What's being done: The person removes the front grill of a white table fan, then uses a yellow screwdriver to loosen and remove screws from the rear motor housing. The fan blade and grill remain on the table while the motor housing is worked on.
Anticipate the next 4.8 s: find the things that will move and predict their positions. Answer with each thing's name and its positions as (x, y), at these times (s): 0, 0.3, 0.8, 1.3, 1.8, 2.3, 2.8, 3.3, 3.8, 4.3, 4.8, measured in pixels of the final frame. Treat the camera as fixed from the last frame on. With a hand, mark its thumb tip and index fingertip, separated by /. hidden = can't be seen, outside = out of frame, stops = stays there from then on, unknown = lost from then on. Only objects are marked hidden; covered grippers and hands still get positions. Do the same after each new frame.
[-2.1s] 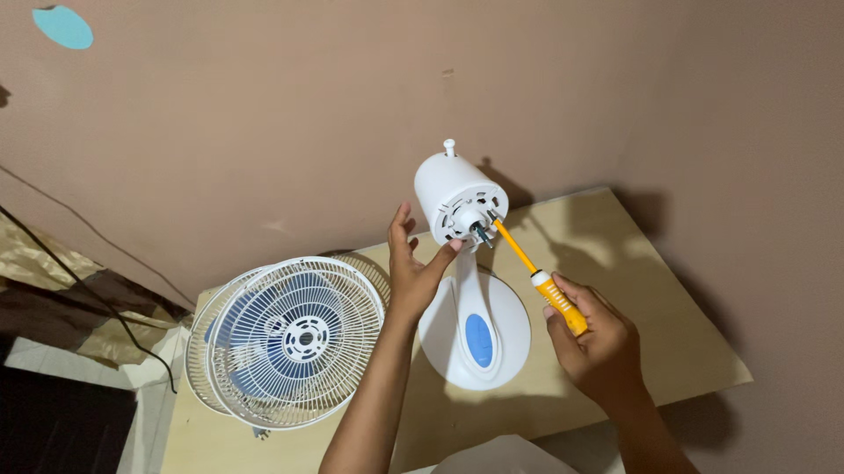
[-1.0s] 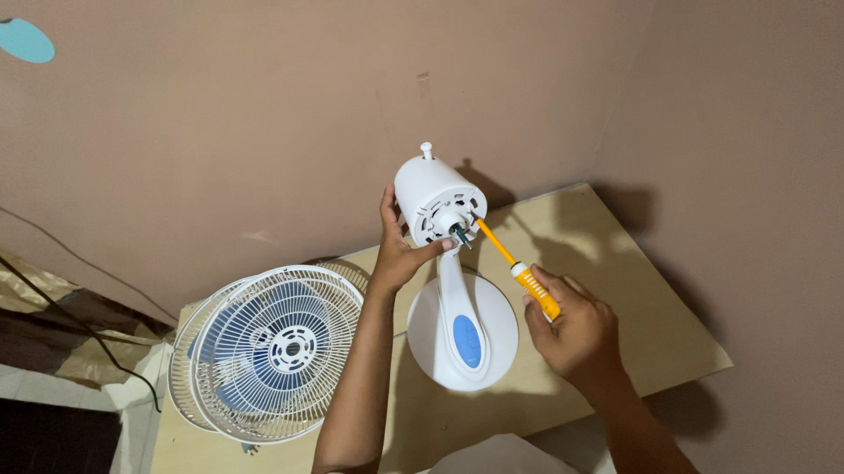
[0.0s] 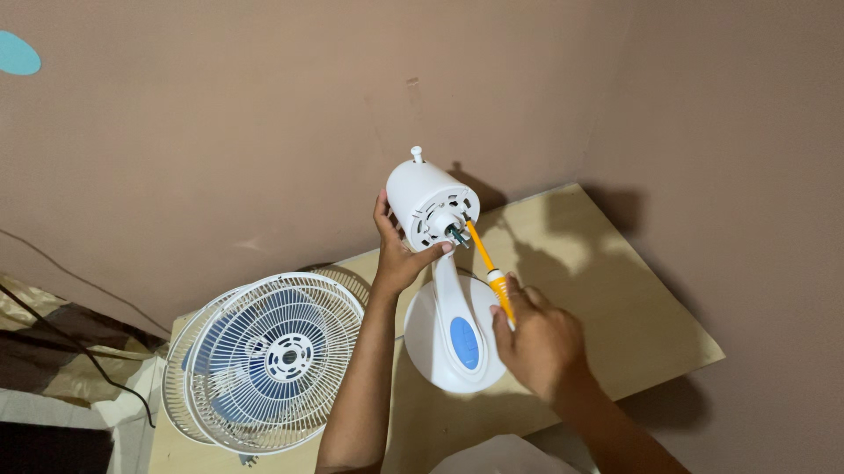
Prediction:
yellow screwdriver: (494, 275) (517, 262) (521, 259) (515, 257) (514, 253) (516, 248) (519, 250) (507, 253) stops
left hand: (448, 247)/(384, 191) (449, 248)/(383, 191) (447, 252)/(391, 190) (447, 249)/(387, 192) (442, 247)/(383, 191) (442, 248)/(377, 197) (452, 271)/(411, 259) (488, 243)/(493, 247) (486, 242)/(495, 239) stops
right hand: (498, 310)/(512, 276) (520, 283)/(538, 258) (530, 281)/(541, 273) (533, 274)/(541, 268) (528, 276)/(543, 256) (533, 273)/(551, 245) (532, 270)/(555, 244) (522, 278)/(532, 244) (526, 280)/(538, 261) stops

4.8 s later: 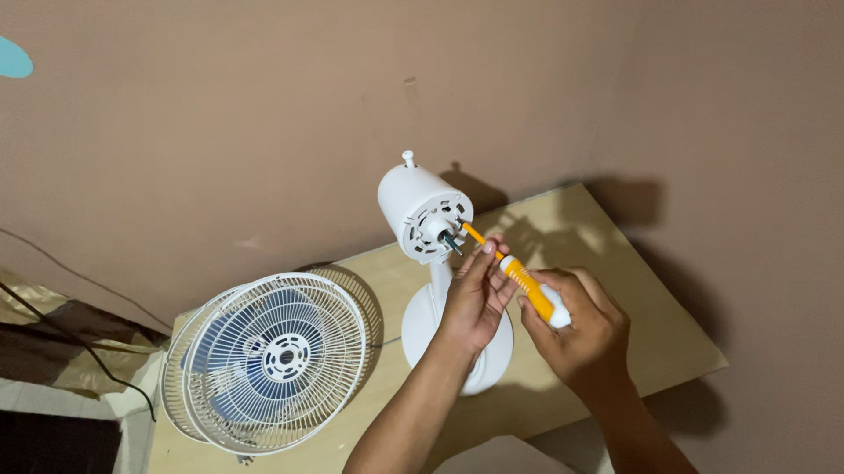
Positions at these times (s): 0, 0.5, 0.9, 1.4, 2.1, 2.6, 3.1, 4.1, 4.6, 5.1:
yellow screwdriver: (510, 266) (511, 267) (510, 266) (513, 263) (512, 265) (512, 264) (514, 263) (556, 283) (567, 297) (548, 287)
small metal screw: hidden hidden hidden hidden (455, 218) (455, 216) (455, 218) (489, 247) (476, 269) hidden
left hand: (488, 250)/(497, 240) (488, 250)/(495, 240) (488, 251)/(496, 232) (488, 252)/(495, 234) (478, 237)/(461, 228) (470, 234)/(463, 226) (449, 219)/(461, 214) (481, 239)/(488, 244) (462, 282)/(471, 271) (408, 312)/(411, 306)
right hand: (526, 300)/(539, 275) (526, 299)/(543, 267) (525, 298)/(551, 271) (528, 295)/(554, 272) (530, 293)/(553, 268) (531, 299)/(540, 278) (539, 299)/(530, 292) (589, 313)/(596, 304) (602, 312)/(617, 296) (592, 300)/(592, 286)

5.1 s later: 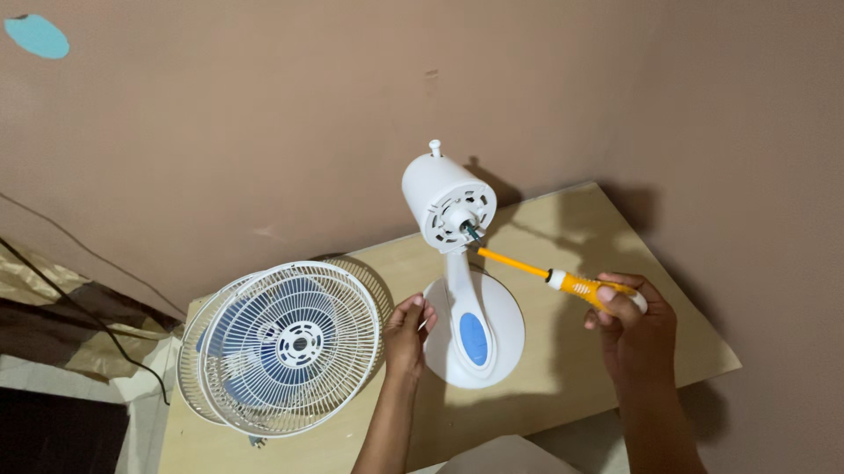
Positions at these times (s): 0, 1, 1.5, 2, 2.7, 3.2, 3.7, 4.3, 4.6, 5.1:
yellow screwdriver: (561, 280) (557, 260) (559, 264) (578, 245) (585, 247) (532, 179) (499, 184) (510, 190) (512, 186) (504, 183)
white table fan body: (455, 230) (455, 230) (455, 230) (455, 230) (477, 238) (477, 208) (483, 208) (484, 210) (486, 205) (487, 214)
left hand: (419, 304)/(421, 299) (409, 380)/(407, 376) (405, 381)/(400, 380) (414, 378)/(405, 380) (459, 223)/(419, 167) (464, 237)/(433, 170) (488, 257)/(459, 194) (487, 257)/(461, 200) (491, 240)/(465, 193) (491, 271)/(468, 200)
right hand: (605, 293)/(605, 280) (600, 281)/(591, 274) (602, 283)/(599, 275) (622, 269)/(612, 269) (571, 285)/(561, 266) (513, 206)/(510, 198) (490, 214)/(479, 199) (486, 214)/(478, 205) stops

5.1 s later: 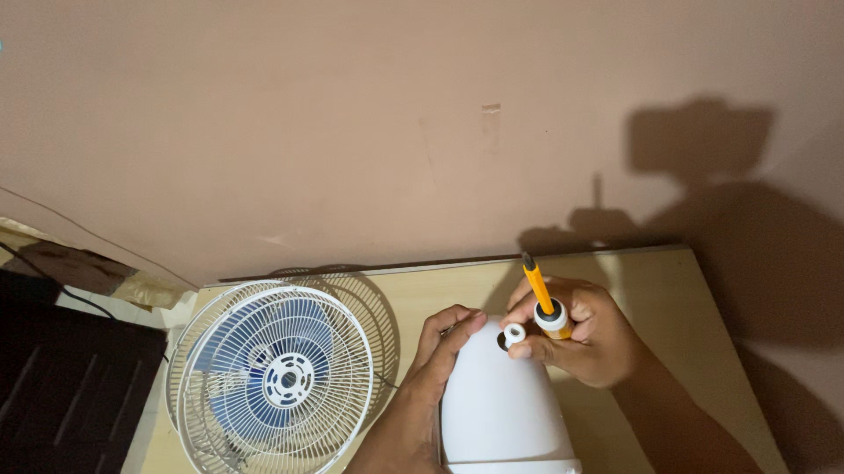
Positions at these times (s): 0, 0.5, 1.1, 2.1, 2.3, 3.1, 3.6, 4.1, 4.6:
yellow screwdriver: (549, 311) (572, 310) (597, 380) outside outside (634, 430) (587, 293) (612, 328) (602, 461)
white table fan body: (502, 406) (500, 414) (502, 450) outside outside outside (512, 448) (507, 410) (503, 403)
left hand: outside/(489, 320) outside/(491, 332) outside/(499, 416) outside outside outside/(529, 469) outside/(490, 323) (488, 435)/(472, 285) (488, 443)/(452, 296)
right hand: (512, 354)/(510, 332) (536, 367)/(519, 324) (562, 457)/(533, 401) outside outside outside/(554, 449) (545, 345)/(530, 312) (580, 371)/(563, 333) outside/(599, 458)

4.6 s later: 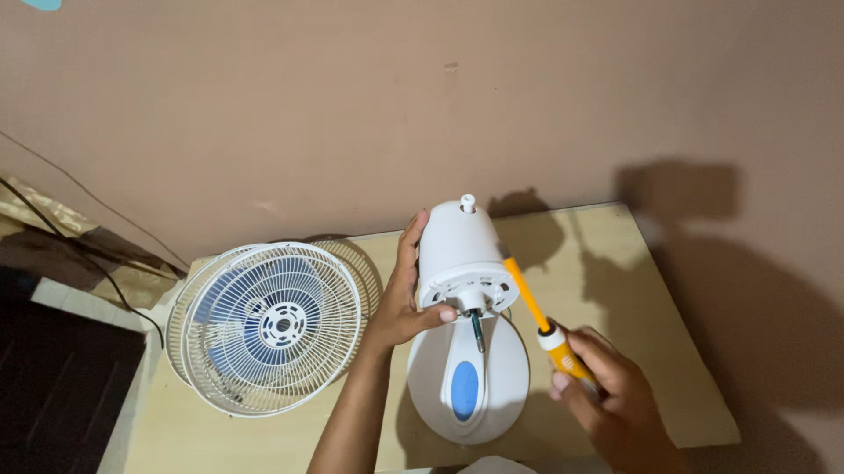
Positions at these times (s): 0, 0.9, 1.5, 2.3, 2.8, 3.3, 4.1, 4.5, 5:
yellow screwdriver: (550, 336) (529, 351) (508, 352) (506, 347) (517, 332) (510, 327) (504, 333) (490, 342) (489, 348)
white table fan body: (467, 290) (467, 273) (470, 272) (467, 280) (467, 284) (468, 284) (469, 276) stops
left hand: (456, 317)/(424, 215) (471, 266)/(432, 187) (471, 257)/(430, 186) (466, 262)/(449, 207) (467, 261)/(480, 250) (466, 258)/(476, 242) (466, 242)/(453, 232) (464, 243)/(456, 235) (465, 244)/(467, 237)
right hand: (560, 377)/(548, 335) (539, 392)/(556, 368) (511, 396)/(530, 377) (516, 392)/(525, 384) (519, 367)/(550, 360) (505, 370)/(552, 360) (478, 382)/(553, 356) (484, 396)/(506, 369) (484, 399)/(509, 362)

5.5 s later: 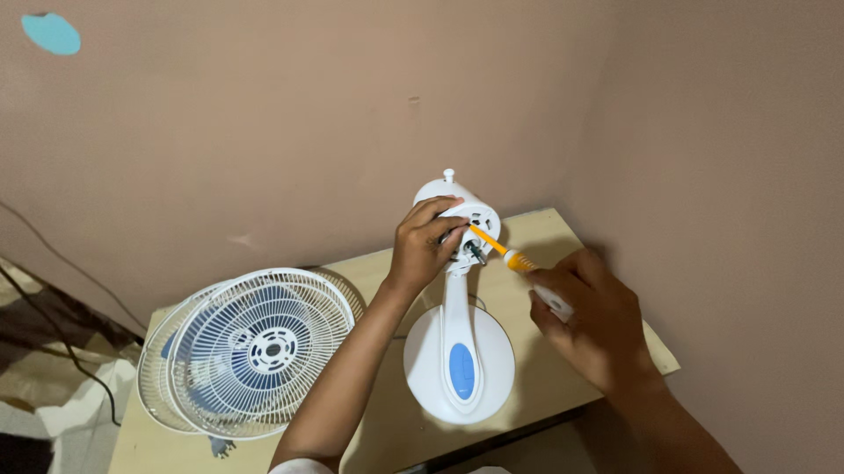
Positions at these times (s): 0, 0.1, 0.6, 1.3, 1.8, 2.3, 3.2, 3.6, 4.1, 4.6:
right hand: (530, 299)/(533, 273) (534, 294)/(543, 260) (502, 305)/(524, 265) (532, 287)/(549, 283) (527, 293)/(538, 276) (520, 298)/(528, 276) (528, 290)/(540, 267) (526, 288)/(544, 262) (526, 286)/(552, 239) (525, 286)/(536, 246)

